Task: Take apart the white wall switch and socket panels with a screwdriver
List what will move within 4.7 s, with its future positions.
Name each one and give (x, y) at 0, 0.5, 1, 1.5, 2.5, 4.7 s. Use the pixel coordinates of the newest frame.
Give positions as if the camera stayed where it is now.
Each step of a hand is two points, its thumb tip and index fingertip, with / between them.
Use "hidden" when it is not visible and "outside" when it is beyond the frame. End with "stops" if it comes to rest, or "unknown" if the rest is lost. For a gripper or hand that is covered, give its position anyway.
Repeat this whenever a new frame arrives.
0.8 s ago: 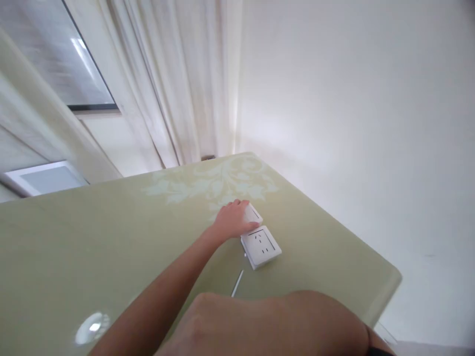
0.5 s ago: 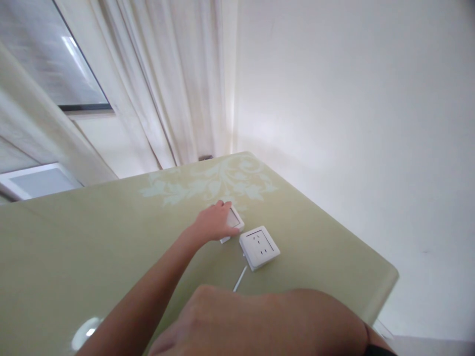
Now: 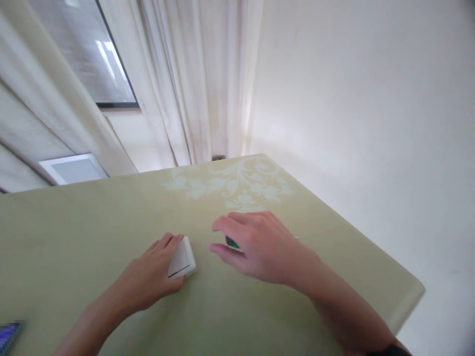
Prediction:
green-handled screwdriver: (232, 243) (291, 247) (272, 242) (209, 224) (178, 252) (232, 306)
wall switch body: (179, 259) (167, 282) (178, 310) (178, 310) (178, 281) (194, 308)
white switch cover frame: (179, 258) (167, 281) (147, 251) (125, 262) stops
white socket cover frame: (279, 245) (279, 245) (263, 244) (203, 227) (195, 233) (195, 233)
white switch rocker: (181, 256) (170, 279) (186, 303) (186, 303) (179, 279) (194, 307)
white switch rocker: hidden (159, 286) (170, 310) (170, 310) hidden hidden
left hand: (174, 280)/(183, 247) (161, 308)/(176, 269) (150, 268)/(153, 232) (150, 277)/(158, 244) (193, 296)/(193, 260) (208, 328)/(206, 291)
right hand: (212, 249)/(219, 237) (295, 279)/(269, 225) (272, 271)/(254, 235) (210, 252)/(198, 218) (187, 217)/(191, 237) (256, 300)/(225, 298)

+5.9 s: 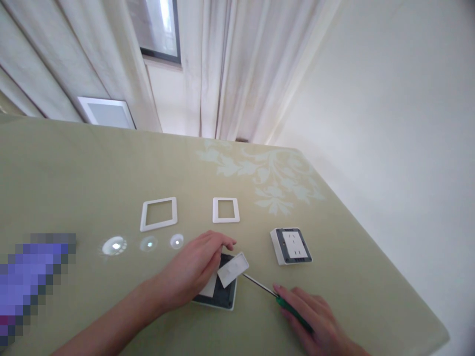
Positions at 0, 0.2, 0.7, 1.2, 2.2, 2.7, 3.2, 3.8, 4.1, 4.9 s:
green-handled screwdriver: (279, 299) (277, 297) (304, 286) (304, 274) (269, 283) (256, 272) (255, 276) (259, 278) (260, 285) (263, 289)
wall switch body: (217, 283) (221, 282) (211, 274) (211, 274) (218, 277) (220, 271) stops
white switch rocker: (233, 269) (245, 270) (275, 293) (236, 281) (146, 254) stops
white switch rocker: (208, 284) (207, 280) (205, 272) (205, 272) (211, 279) (211, 276) (212, 277) (211, 278) (212, 278) (179, 257)
left hand: (223, 251)/(236, 251) (238, 278)/(244, 260) (271, 305)/(268, 277) (269, 278)/(273, 276) (228, 302)/(237, 250) (229, 289)/(234, 249) (228, 289)/(235, 249) (228, 288)/(235, 251) (228, 286)/(234, 249) (199, 259)/(196, 238)
right hand: (291, 309)/(275, 285) (289, 309)/(273, 287) (306, 297)/(298, 278) (305, 285)/(299, 267) (278, 290)/(262, 273) (278, 280)/(254, 266) (270, 284)/(254, 270) (267, 285)/(252, 273) (268, 291)/(253, 273) (268, 299)/(256, 280)

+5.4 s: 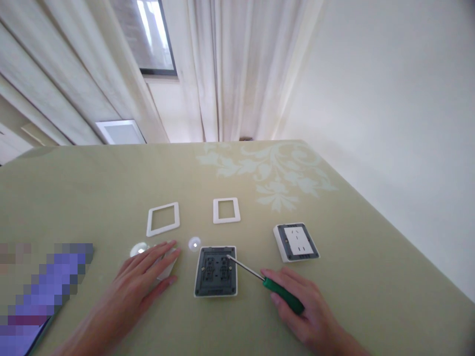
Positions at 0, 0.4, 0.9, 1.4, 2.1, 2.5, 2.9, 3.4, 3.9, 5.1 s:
green-handled screwdriver: (266, 282) (264, 272) (243, 240) (231, 233) (228, 242) (225, 249) (222, 252) (228, 248) (226, 250) (219, 247)
wall switch body: (216, 272) (216, 272) (216, 271) (206, 269) (203, 268) (202, 269) (201, 269) (203, 269) (203, 269) (200, 270)
white switch rocker: (166, 263) (165, 252) (158, 244) stops
left hand: (170, 272)/(181, 250) (171, 262)/(173, 243) (212, 285)/(211, 248) (206, 285)/(204, 248) (204, 291)/(205, 247) (199, 302)/(204, 247) (194, 309)/(200, 246) outside/(165, 282) unknown
right hand: (277, 296)/(262, 275) (282, 285)/(278, 268) (227, 238)/(228, 222) (216, 236)/(217, 217) (212, 244)/(213, 228) (209, 252)/(206, 234) (213, 252)/(199, 238) (218, 248)/(208, 234) (216, 250)/(203, 234) (220, 247)/(204, 226)

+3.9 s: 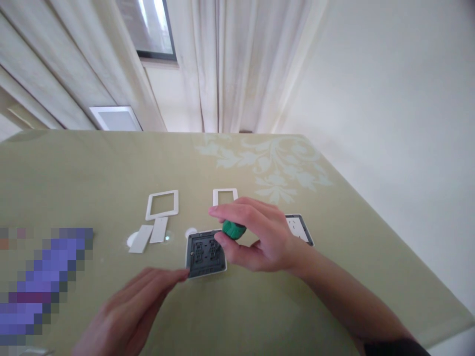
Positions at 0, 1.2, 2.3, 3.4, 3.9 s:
green-handled screwdriver: (231, 232) (225, 229) (219, 241) hidden (227, 228)
right hand: (220, 233)/(209, 216) (224, 230)/(210, 208) (218, 248)/(205, 232) (213, 252)/(214, 251) (217, 237)/(215, 228)

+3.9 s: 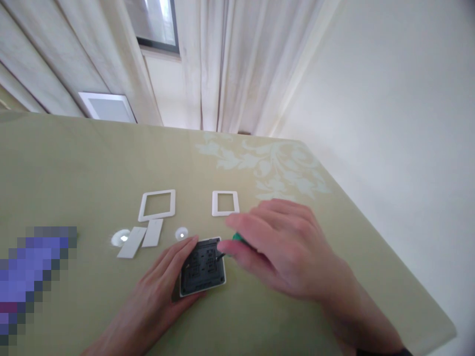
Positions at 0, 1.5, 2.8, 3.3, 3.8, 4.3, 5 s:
green-handled screwdriver: (236, 240) (222, 256) (227, 240) (232, 243) (238, 248) (239, 243) (205, 251)
right hand: (227, 251)/(222, 239) (219, 268)/(175, 258) (215, 259)/(188, 234) (218, 254)/(191, 233) (215, 260)/(194, 236) (213, 261)/(198, 229) (183, 274)/(171, 230)

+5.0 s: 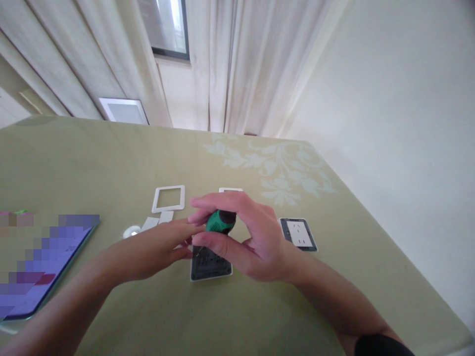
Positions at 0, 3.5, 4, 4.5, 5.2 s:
green-handled screwdriver: (215, 226) (227, 240) (235, 238) (230, 261) (234, 242)
wall switch body: (211, 259) (230, 255) stops
left hand: (198, 245)/(208, 249) (224, 268)/(238, 247) (227, 272)/(239, 248) unknown
right hand: (196, 244)/(187, 206) (220, 241)/(221, 237) (221, 239)/(226, 237) (220, 253)/(217, 244) (226, 245)/(226, 239)

